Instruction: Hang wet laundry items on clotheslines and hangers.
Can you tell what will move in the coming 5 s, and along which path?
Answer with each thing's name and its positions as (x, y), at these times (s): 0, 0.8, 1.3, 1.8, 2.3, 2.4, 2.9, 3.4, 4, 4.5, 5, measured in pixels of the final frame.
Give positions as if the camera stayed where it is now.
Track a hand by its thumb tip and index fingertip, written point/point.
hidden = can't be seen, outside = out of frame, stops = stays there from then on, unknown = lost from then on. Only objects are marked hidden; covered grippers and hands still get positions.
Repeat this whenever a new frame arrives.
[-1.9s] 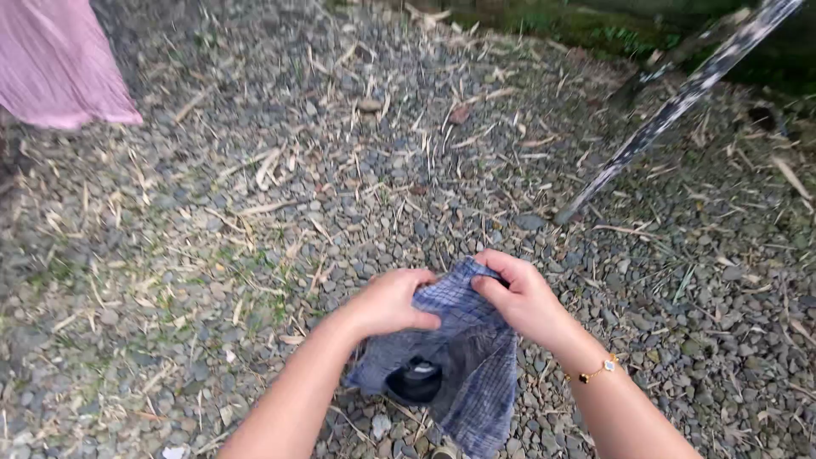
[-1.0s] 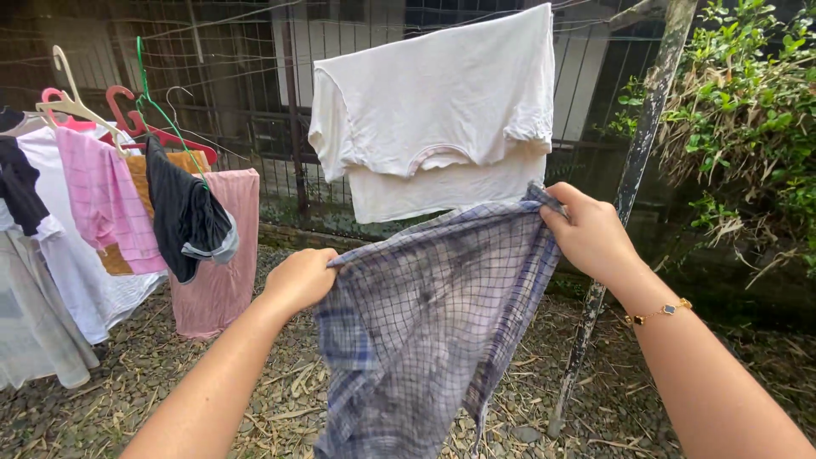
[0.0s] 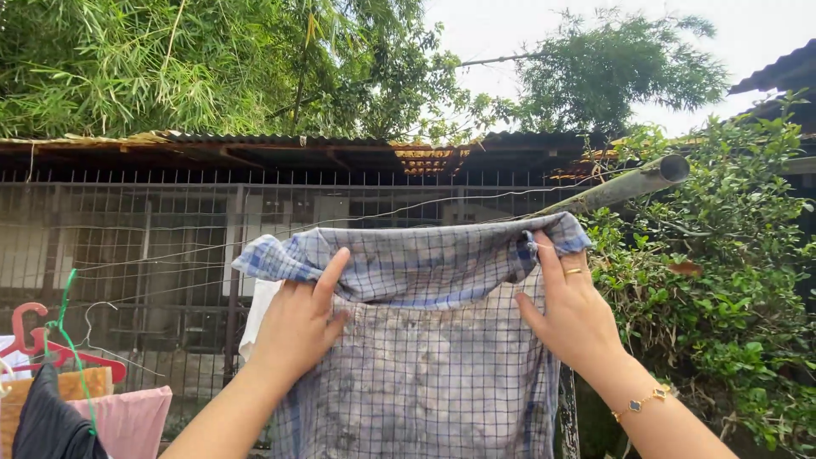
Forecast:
blue checked towel: (421, 338) (435, 279) (485, 278) (485, 286) (538, 278) (541, 274) (492, 209) stops
left hand: (345, 318)/(342, 252) (363, 217)/(348, 191) (364, 195)/(331, 192) (357, 188)/(337, 194) (373, 202)/(365, 210) (379, 216)/(362, 217) (390, 449)/(386, 430) outside outside outside outside
right hand: (519, 298)/(544, 232) (506, 160)/(522, 147) (601, 161)/(623, 150) (657, 151)/(661, 157) (707, 153)/(721, 177) (701, 188)/(720, 188) (496, 446)/(494, 436) outside outside outside outside

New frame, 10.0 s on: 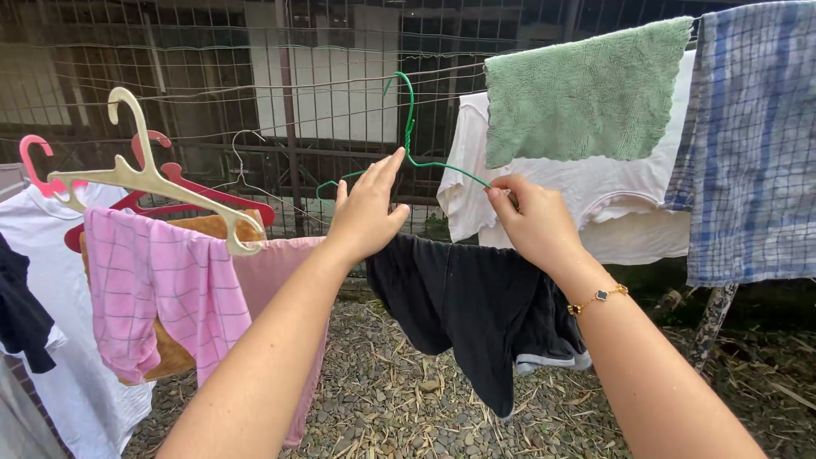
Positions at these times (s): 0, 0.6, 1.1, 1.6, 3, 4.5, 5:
green hanger with black shorts: (472, 300) (420, 287) stops
cream hanger with pink checked pants: (166, 274) (277, 280) (263, 278) (417, 272) (587, 284) stops
dark blue wire hanger with black garment: (22, 306) (22, 306) (22, 306) (22, 306) (22, 306) (300, 268) (433, 292)
left hand: (407, 208)/(402, 147) (303, 173)/(308, 168) (264, 186)/(246, 152) (425, 184)/(409, 151) (327, 176)/(310, 151) (307, 264)/(300, 246) (424, 254)/(420, 230)
right hand: (496, 193)/(492, 190) (356, 203)/(355, 182) (345, 213)/(345, 201) (523, 217)/(522, 219) (422, 180)/(418, 176) (418, 201)/(412, 217) (602, 213)/(589, 229)

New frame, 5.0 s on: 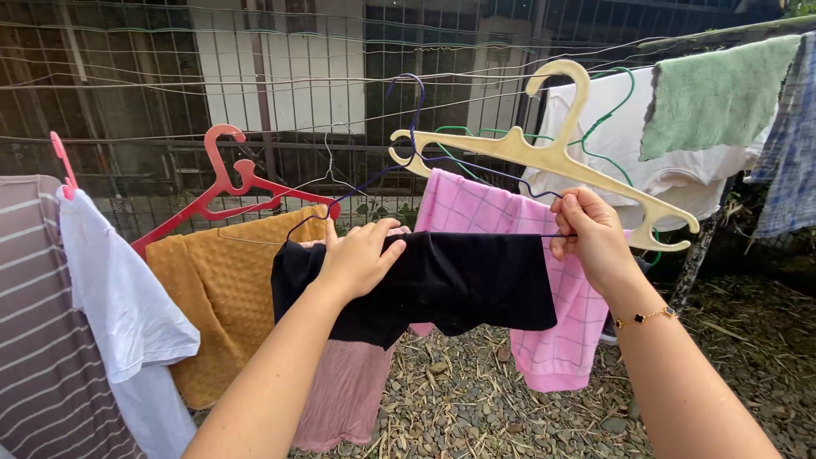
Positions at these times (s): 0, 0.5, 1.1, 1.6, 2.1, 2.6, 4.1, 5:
dark blue wire hanger with black garment: (421, 280) (497, 279) (75, 418) stops
blue hanger with pastel striped shirt: hidden hidden outside outside (56, 428) (307, 364) hidden hidden
left hand: (401, 243)/(395, 220) (419, 249)/(411, 218) outside outside (165, 300)/(141, 279) (339, 250)/(334, 242) outside outside
right hand: (568, 194)/(556, 209) (578, 210)/(602, 181) (97, 336)/(75, 315) outside (137, 247)/(155, 257) (436, 221)/(448, 221) outside outside

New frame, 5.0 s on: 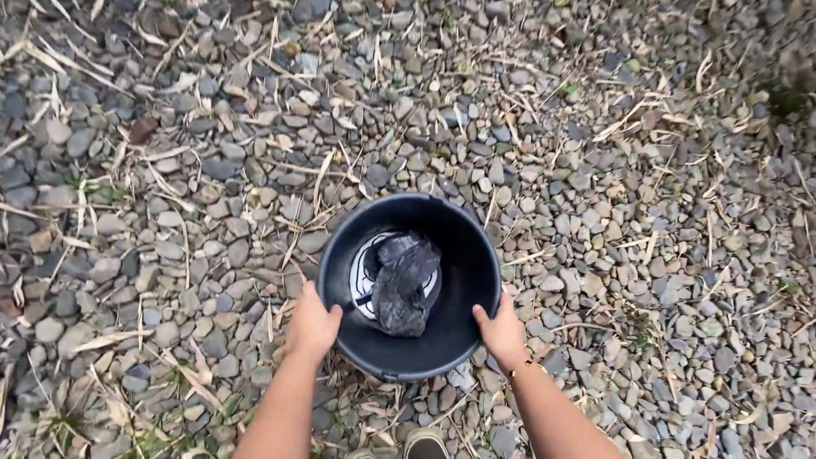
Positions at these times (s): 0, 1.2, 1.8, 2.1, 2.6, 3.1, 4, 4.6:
black plastic bucket: (408, 287) hidden hidden outside hidden outside outside outside
dark grey checked cloth: (403, 284) (403, 284) hidden hidden outside hidden outside outside
white flower-shaped cloth: (367, 277) (367, 277) (367, 277) (367, 277) outside hidden outside outside

